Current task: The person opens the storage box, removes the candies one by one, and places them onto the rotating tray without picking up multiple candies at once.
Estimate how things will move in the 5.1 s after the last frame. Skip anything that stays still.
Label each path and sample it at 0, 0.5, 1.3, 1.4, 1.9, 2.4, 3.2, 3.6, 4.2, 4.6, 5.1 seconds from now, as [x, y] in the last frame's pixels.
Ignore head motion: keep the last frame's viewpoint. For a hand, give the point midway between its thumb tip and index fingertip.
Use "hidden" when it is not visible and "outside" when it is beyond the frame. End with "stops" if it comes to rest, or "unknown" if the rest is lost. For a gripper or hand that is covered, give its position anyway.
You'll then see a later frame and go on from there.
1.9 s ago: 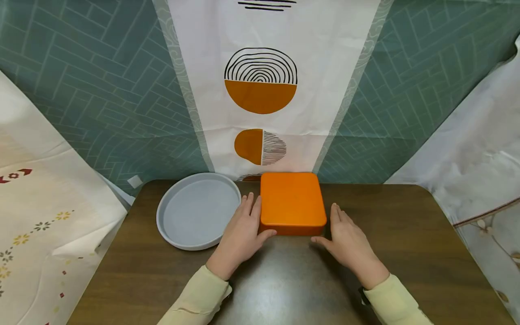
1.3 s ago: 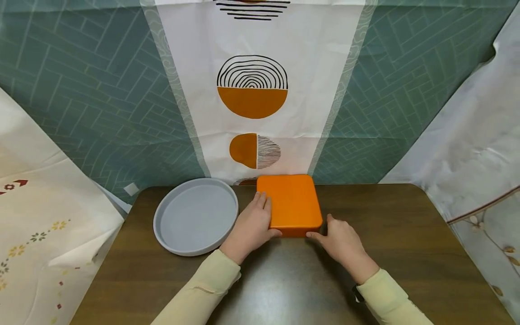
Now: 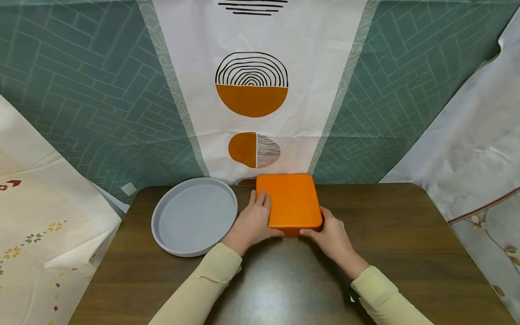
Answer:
left hand: [274, 214] [275, 213] [275, 213] [275, 213] [275, 213] [276, 212] [276, 211] [276, 211] [268, 210] stops

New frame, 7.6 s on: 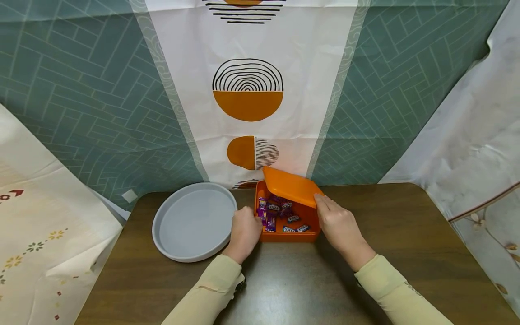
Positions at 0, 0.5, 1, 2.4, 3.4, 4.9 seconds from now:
orange square box lid: [293, 187] [314, 173] [350, 165] [363, 200] [361, 208] [363, 210]
right hand: [315, 201] [347, 189] [385, 179] [393, 206] [395, 222] [340, 197]

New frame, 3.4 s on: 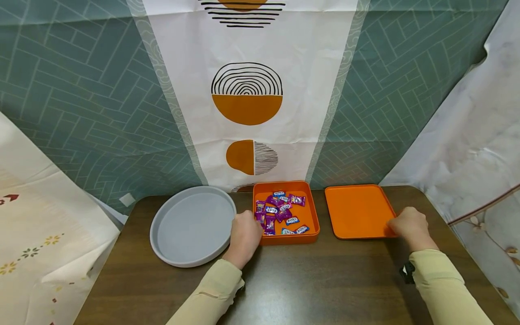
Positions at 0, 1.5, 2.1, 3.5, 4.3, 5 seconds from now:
purple wrapped candy: [284, 216] [284, 216] [284, 216] [287, 214] [287, 212] [255, 188]
left hand: [253, 222] [253, 223] [254, 222] [288, 213] [284, 220] [257, 187]
right hand: [395, 226] [340, 200] [315, 215] stops

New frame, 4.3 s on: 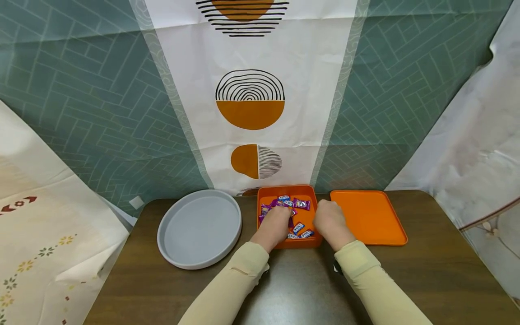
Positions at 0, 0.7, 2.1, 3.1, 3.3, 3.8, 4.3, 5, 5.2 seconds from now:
purple wrapped candy: [291, 215] [258, 191] [208, 215] [202, 219] stops
left hand: [288, 223] [261, 190] [204, 217] [285, 216] [293, 226] [295, 236] stops

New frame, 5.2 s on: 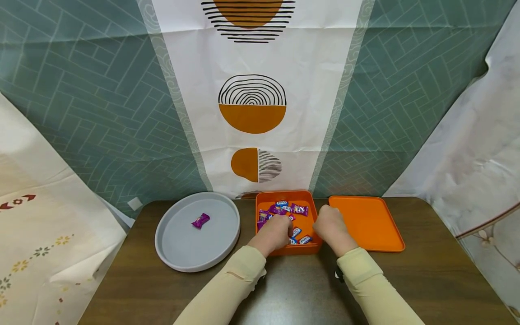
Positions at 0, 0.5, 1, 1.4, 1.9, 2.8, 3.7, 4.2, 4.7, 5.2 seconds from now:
blue and white wrapped candy: [292, 240] [290, 237] [278, 211] [246, 193] [223, 204] hidden [213, 229] stops
left hand: [289, 241] [288, 239] [279, 209] [247, 195] [217, 208] [209, 219] [256, 202] [301, 224] [310, 237] [307, 237]

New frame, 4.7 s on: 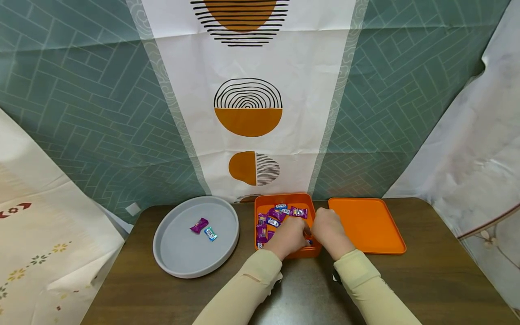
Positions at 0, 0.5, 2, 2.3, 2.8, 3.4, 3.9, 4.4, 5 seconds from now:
purple and white wrapped candy: [308, 243] [308, 242] [284, 215] [266, 204] [217, 204] [192, 228] [191, 241] [191, 243] hidden
left hand: [310, 241] [307, 240] [284, 217] [267, 203] [216, 205] [189, 231] [188, 242] [183, 242] [217, 205]

